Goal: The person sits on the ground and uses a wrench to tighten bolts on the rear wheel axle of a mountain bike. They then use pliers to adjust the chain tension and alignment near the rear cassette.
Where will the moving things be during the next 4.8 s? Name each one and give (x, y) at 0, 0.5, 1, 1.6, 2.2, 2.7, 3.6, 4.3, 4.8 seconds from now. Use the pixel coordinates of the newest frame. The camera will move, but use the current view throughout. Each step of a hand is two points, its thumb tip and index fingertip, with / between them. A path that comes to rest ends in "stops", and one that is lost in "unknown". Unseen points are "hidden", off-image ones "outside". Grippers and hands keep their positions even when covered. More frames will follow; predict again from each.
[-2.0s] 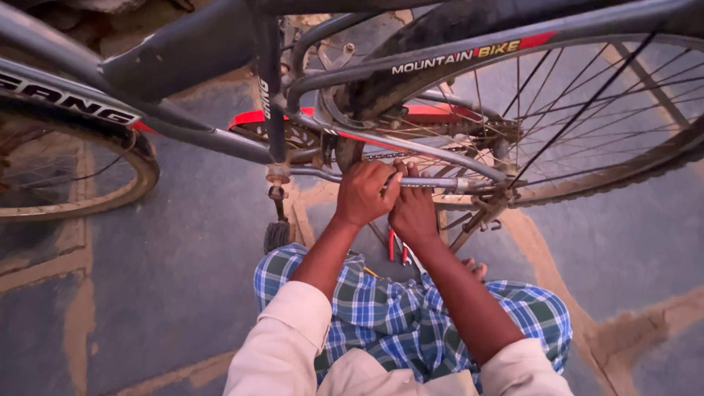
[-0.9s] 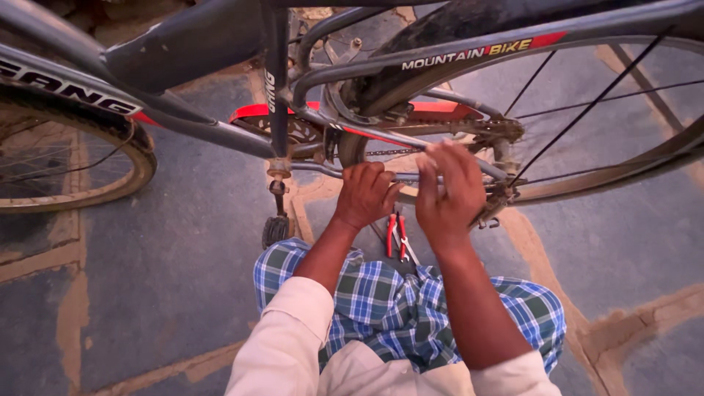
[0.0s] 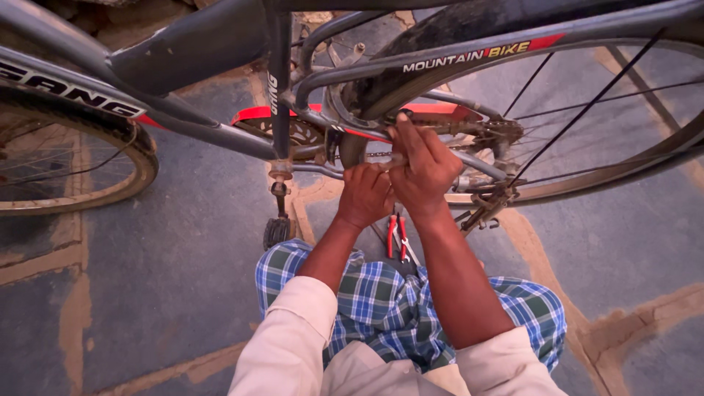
dark open-ended wrench: (400, 152) (401, 147) (403, 140) stops
left hand: (395, 186)/(389, 175) (393, 187)/(389, 177) (394, 186)/(390, 176) (398, 188)/(390, 175) (402, 187)/(390, 176) (402, 187)/(390, 177) (402, 187)/(390, 177) (401, 188)/(391, 174) (408, 195)/(403, 175)
right hand: (394, 132)/(400, 114) (406, 136)/(403, 110) (407, 136)/(406, 110) (397, 124)/(413, 120) (393, 127)/(410, 114) (392, 126)/(408, 109) (397, 124)/(412, 105) (391, 133)/(411, 109) (382, 141)/(409, 122)

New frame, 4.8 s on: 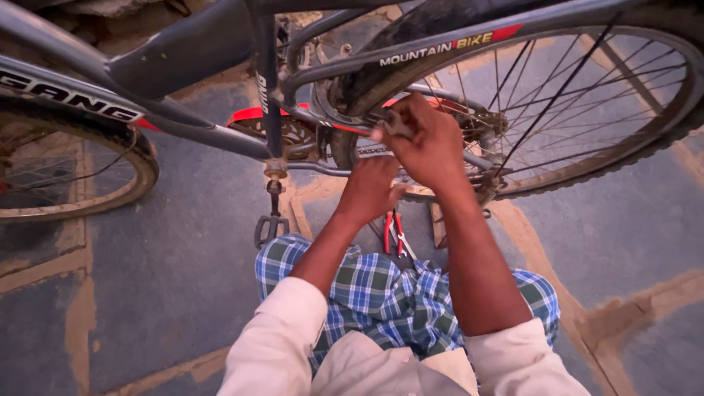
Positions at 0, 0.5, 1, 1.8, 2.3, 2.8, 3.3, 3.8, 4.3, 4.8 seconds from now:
dark open-ended wrench: (396, 125) (391, 130) (397, 167) (402, 158) (407, 160) (412, 163) stops
left hand: (404, 184)/(398, 165) (398, 174)/(399, 168) (418, 198)/(417, 171) (390, 161)/(400, 147) (389, 165)/(401, 152) (394, 167)/(402, 156) stops
right hand: (374, 130)/(400, 111) (389, 133)/(396, 119) (389, 171)/(386, 147) (382, 127)/(400, 63) (378, 114)/(370, 74) (379, 130)/(381, 66) (375, 129)/(377, 76) (378, 132)/(376, 73) (377, 124)/(382, 76) (377, 123)/(380, 76)

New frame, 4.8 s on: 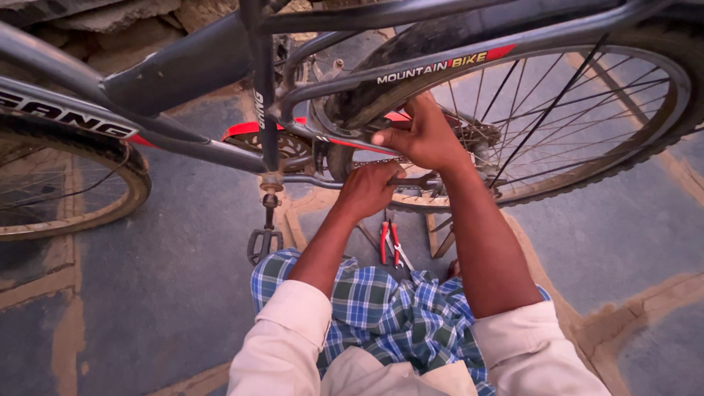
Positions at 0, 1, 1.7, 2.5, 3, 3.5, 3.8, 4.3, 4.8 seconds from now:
right hand: (374, 142)/(376, 97) (374, 141)/(375, 97) (373, 138)/(380, 97) (369, 156)/(370, 97) (376, 150)/(374, 90) (376, 146)/(375, 90) (375, 140)/(375, 89) (379, 140)/(376, 91) (399, 138)/(421, 110)

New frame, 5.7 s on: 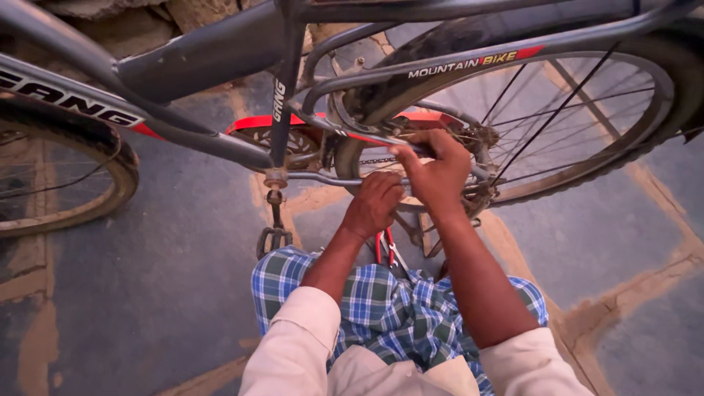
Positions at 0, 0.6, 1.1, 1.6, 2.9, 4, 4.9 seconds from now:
right hand: (397, 144)/(412, 141) (399, 129)/(413, 145) (403, 138)/(417, 117) (392, 136)/(409, 121) (398, 138)/(408, 123) (393, 132)/(408, 125) (396, 138)/(403, 119)

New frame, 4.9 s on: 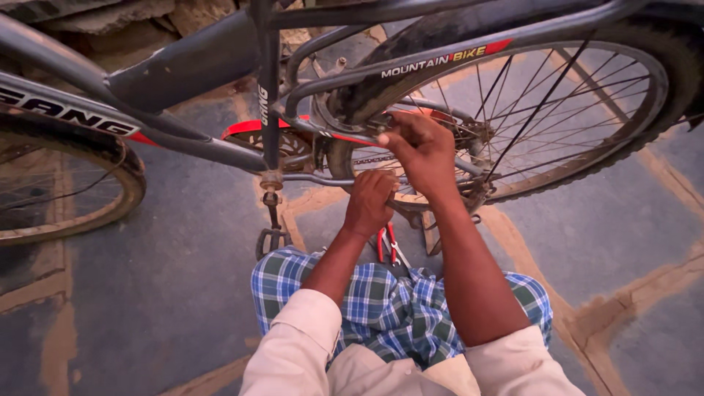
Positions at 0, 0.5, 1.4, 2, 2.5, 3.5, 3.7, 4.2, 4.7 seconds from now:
right hand: (383, 137)/(390, 118) (407, 126)/(431, 103) (383, 140)/(378, 90) (375, 137)/(371, 96) (378, 140)/(377, 90) (376, 138)/(384, 87) stops

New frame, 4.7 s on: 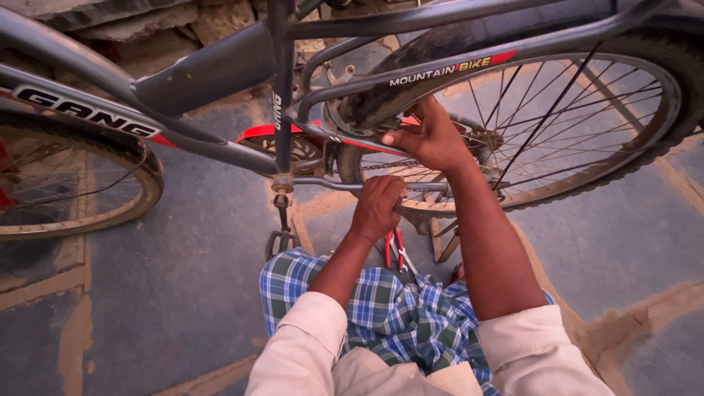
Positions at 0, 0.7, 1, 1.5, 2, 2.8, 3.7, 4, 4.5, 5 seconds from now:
dark open-ended wrench: hidden (404, 214) (390, 206) (372, 206) (351, 206) (436, 200) (433, 250) (437, 248) (423, 250) (423, 250)
small silver wrench: (408, 262) (408, 262) (408, 262) (408, 262) (408, 262) (408, 262) (408, 262) (408, 262) (406, 264) (420, 153)
left hand: (397, 197)/(404, 187) (382, 203)/(386, 191) (368, 191)/(373, 182) (366, 185)/(369, 180) (366, 186)/(368, 182) (391, 224)/(388, 203) (348, 144)/(376, 131) (346, 141)/(373, 127) (341, 138)/(378, 127) (352, 139)/(379, 129)
right hand: (385, 142)/(394, 92) (412, 187)/(412, 172) (378, 175)/(414, 137) (380, 199)/(383, 183) (398, 174)/(401, 161) (425, 210)/(420, 204) (424, 258)/(422, 249) (426, 259)/(419, 249) (408, 258)/(410, 256) (426, 172)/(429, 172)

